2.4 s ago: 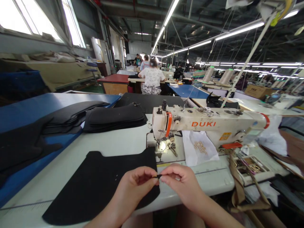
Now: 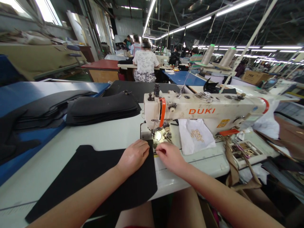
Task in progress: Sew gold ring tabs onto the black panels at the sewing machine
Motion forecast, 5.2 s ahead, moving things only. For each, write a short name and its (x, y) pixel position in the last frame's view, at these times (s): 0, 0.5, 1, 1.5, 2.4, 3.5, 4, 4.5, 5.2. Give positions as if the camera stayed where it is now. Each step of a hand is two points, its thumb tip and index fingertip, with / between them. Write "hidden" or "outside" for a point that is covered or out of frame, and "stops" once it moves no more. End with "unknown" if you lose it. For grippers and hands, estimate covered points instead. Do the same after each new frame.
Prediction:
black fabric panel: (95, 181) (98, 179) (98, 177) (100, 175) (101, 174) (103, 172) (110, 159) stops
black tab with gold ring: (151, 145) (151, 145) (151, 145) (151, 144) (152, 144) (152, 143) (154, 136) stops
left hand: (149, 148)/(150, 152) (149, 149)/(148, 155) (150, 150)/(149, 155) (151, 150)/(151, 153) (151, 150)/(151, 153) (149, 149)/(153, 147) (152, 141)/(154, 140) stops
right hand: (158, 151)/(155, 153) (155, 202)/(149, 171) (153, 167)/(148, 164) (153, 167)/(148, 163) (153, 167)/(148, 163) (153, 153)/(152, 153) (155, 146)/(154, 146) stops

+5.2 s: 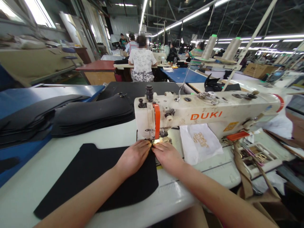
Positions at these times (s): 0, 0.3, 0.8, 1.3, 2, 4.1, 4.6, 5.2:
black fabric panel: (101, 177) (101, 177) (98, 176) (99, 174) (100, 173) (90, 112) stops
black tab with gold ring: (152, 144) (152, 144) (151, 144) (150, 145) (151, 143) (119, 96) stops
left hand: (149, 150)/(154, 147) (150, 150)/(153, 147) (149, 151)/(152, 147) (149, 149)/(152, 147) (151, 148)/(152, 147) outside outside (144, 184)/(153, 183)

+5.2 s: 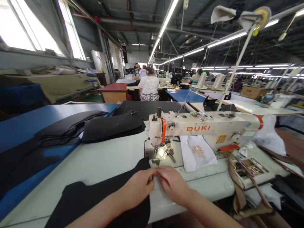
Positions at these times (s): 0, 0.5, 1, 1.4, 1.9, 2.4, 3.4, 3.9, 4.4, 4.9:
black fabric panel: (100, 203) (109, 194) (107, 189) (113, 181) (106, 188) stops
black tab with gold ring: hidden hidden hidden hidden (156, 174) (153, 177) (168, 172) (164, 179) (156, 184) (156, 184)
left hand: (151, 181)/(158, 182) (144, 190)/(150, 170) (145, 186)/(152, 168) (152, 179)/(156, 168) (158, 175)/(156, 174) (155, 177)/(154, 176) (167, 174)/(165, 174) (164, 181)/(159, 180) (156, 180)/(153, 183) (159, 190)/(156, 184)
right hand: (160, 179)/(152, 173) (174, 146)/(175, 143) unknown

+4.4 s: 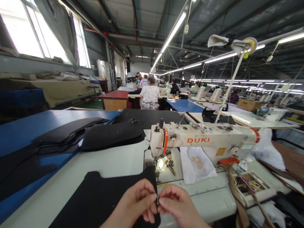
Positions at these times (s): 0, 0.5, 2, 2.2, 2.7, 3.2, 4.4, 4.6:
black fabric panel: (102, 199) (102, 199) (102, 199) (102, 199) (102, 199) (102, 199) (99, 216) (100, 216)
black tab with gold ring: (157, 199) (157, 199) (154, 196) (154, 195) (154, 196) (154, 199) (152, 175) (152, 175)
left hand: (158, 194)/(153, 197) (160, 205)/(156, 199) (154, 202)/(151, 195) (155, 200)/(152, 198) (152, 201)/(151, 201) (152, 203)/(152, 205) (148, 188)/(151, 171) (149, 183)/(152, 176)
right hand: (160, 201)/(160, 199) (158, 200)/(160, 197) (157, 198)/(157, 203) (158, 199)/(157, 204) (157, 200)/(155, 197) (157, 203)/(154, 205) (156, 179)/(155, 180) (154, 178)/(154, 180)

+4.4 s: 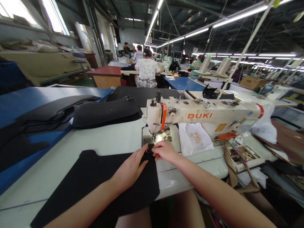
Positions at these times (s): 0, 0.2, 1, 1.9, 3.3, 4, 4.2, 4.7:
black fabric panel: (99, 185) (100, 185) (100, 182) stops
left hand: (146, 160)/(149, 146) (147, 156)/(150, 150) (150, 152)/(151, 156) (151, 152)/(151, 158) (153, 153)/(152, 158) (152, 151)/(153, 155) stops
right hand: (153, 153)/(153, 154) (152, 152)/(151, 154) (154, 150)/(154, 153) (155, 174)/(150, 169) (155, 170)/(150, 168) (156, 163)/(152, 159) stops

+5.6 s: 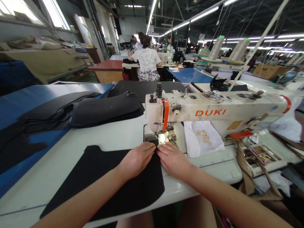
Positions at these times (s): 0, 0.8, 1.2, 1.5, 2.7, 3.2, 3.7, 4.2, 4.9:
black fabric panel: (105, 179) (113, 164) (114, 165) (114, 166) (106, 175) stops
black tab with gold ring: (157, 146) (158, 138) (158, 138) (158, 139) (157, 142) stops
left hand: (154, 154)/(159, 150) (155, 144)/(159, 141) (155, 144)/(159, 142) (156, 144)/(159, 142) (157, 147)/(155, 151) stops
right hand: (159, 158)/(156, 155) (160, 147)/(158, 146) (161, 147)/(158, 146) (160, 150)/(157, 149) (158, 157)/(155, 156) (158, 157)/(155, 156) (158, 157)/(155, 157) (158, 158)/(155, 156) (158, 155)/(156, 152)

